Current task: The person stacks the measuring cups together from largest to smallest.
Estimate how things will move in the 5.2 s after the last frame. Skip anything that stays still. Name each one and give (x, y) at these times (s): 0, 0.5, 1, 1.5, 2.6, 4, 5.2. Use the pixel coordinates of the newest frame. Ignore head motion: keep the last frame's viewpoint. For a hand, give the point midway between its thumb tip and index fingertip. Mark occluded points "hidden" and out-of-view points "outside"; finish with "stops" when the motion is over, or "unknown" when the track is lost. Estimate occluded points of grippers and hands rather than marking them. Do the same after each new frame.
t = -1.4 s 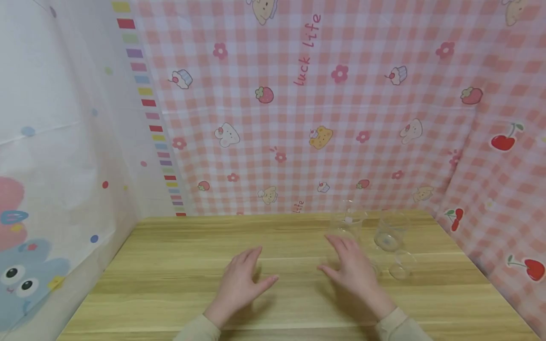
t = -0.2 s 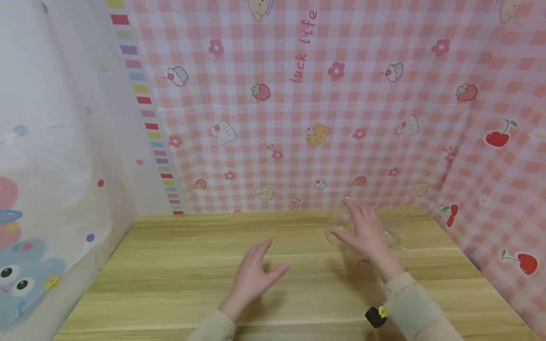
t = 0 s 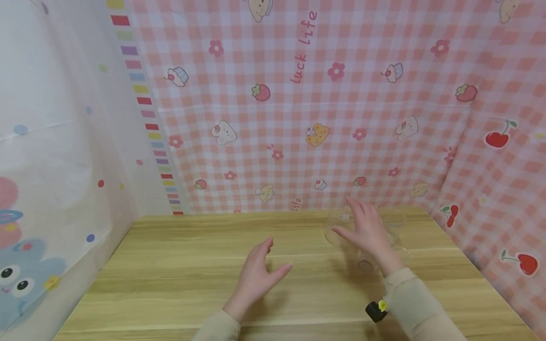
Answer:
large clear measuring cup: (343, 224) (343, 224) (343, 224) (343, 222) (332, 226) (299, 243) (287, 252)
left hand: (280, 247) (286, 246) (291, 246) (296, 246) (305, 235) (297, 233) (287, 239)
right hand: (335, 210) (335, 206) (335, 205) (335, 204) (325, 208) (295, 228) (285, 237)

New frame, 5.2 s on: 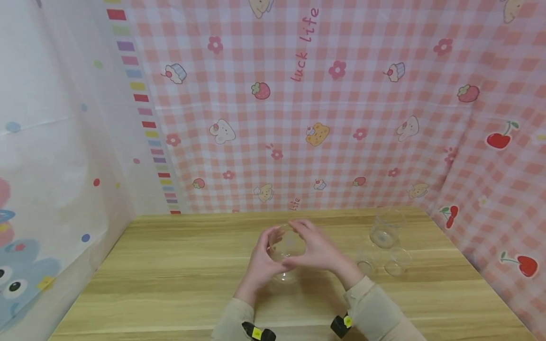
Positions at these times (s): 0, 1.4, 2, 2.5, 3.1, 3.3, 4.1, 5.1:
right hand: (284, 238) (290, 239) (297, 241) (304, 242) (315, 239) (321, 236) (341, 227) (367, 219)

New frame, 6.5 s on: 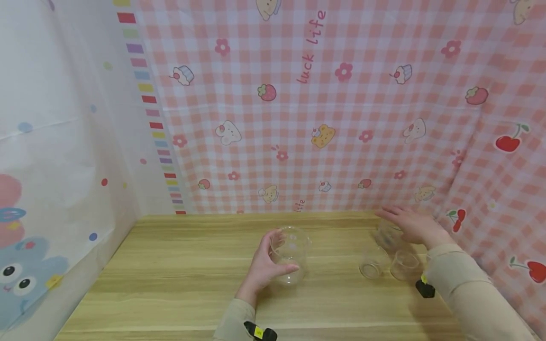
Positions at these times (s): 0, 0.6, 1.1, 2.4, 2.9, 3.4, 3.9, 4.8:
medium clear measuring cup: (392, 234) (392, 234) (392, 234) (390, 234) (388, 236) (381, 232) (372, 227) (356, 221)
right hand: (382, 222) (382, 224) (381, 225) (378, 224) (378, 226) (372, 220) (366, 216) (353, 213)

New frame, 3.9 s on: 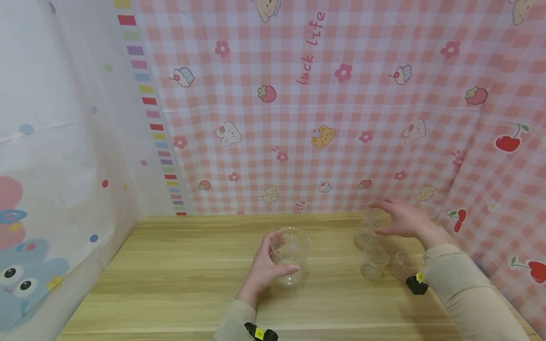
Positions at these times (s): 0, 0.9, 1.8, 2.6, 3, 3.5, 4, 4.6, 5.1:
medium clear measuring cup: (373, 227) (356, 222) (337, 214) (314, 218) (303, 225) (297, 232) (294, 236) (292, 241) (292, 244)
right hand: (366, 217) (353, 214) (337, 207) (317, 209) (306, 215) (298, 221) (293, 225) (289, 230) (286, 235)

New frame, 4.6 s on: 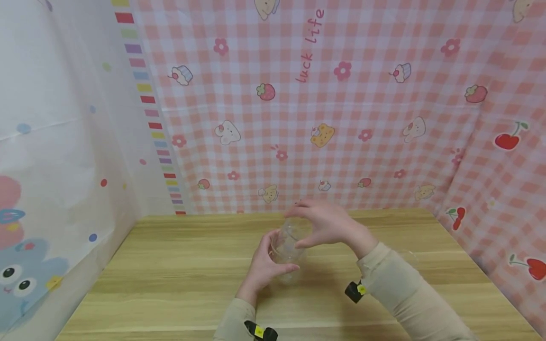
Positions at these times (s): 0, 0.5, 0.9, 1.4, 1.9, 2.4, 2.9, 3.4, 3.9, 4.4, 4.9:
medium clear measuring cup: (292, 240) (291, 243) (290, 246) (288, 248) stops
right hand: (288, 229) (286, 234) (284, 236) (281, 240) (278, 243) stops

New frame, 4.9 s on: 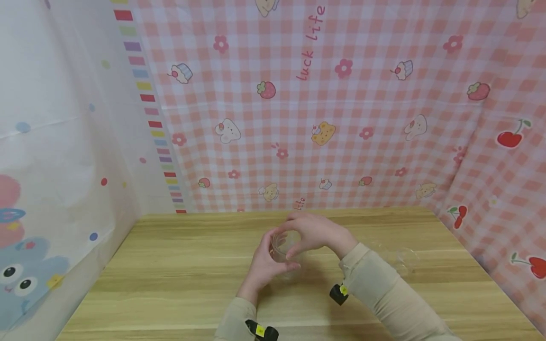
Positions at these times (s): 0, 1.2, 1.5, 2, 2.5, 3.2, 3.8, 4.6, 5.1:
right hand: (280, 243) (279, 242) (279, 242) (279, 243) (279, 242) (282, 239) (295, 234) (310, 234) (322, 237)

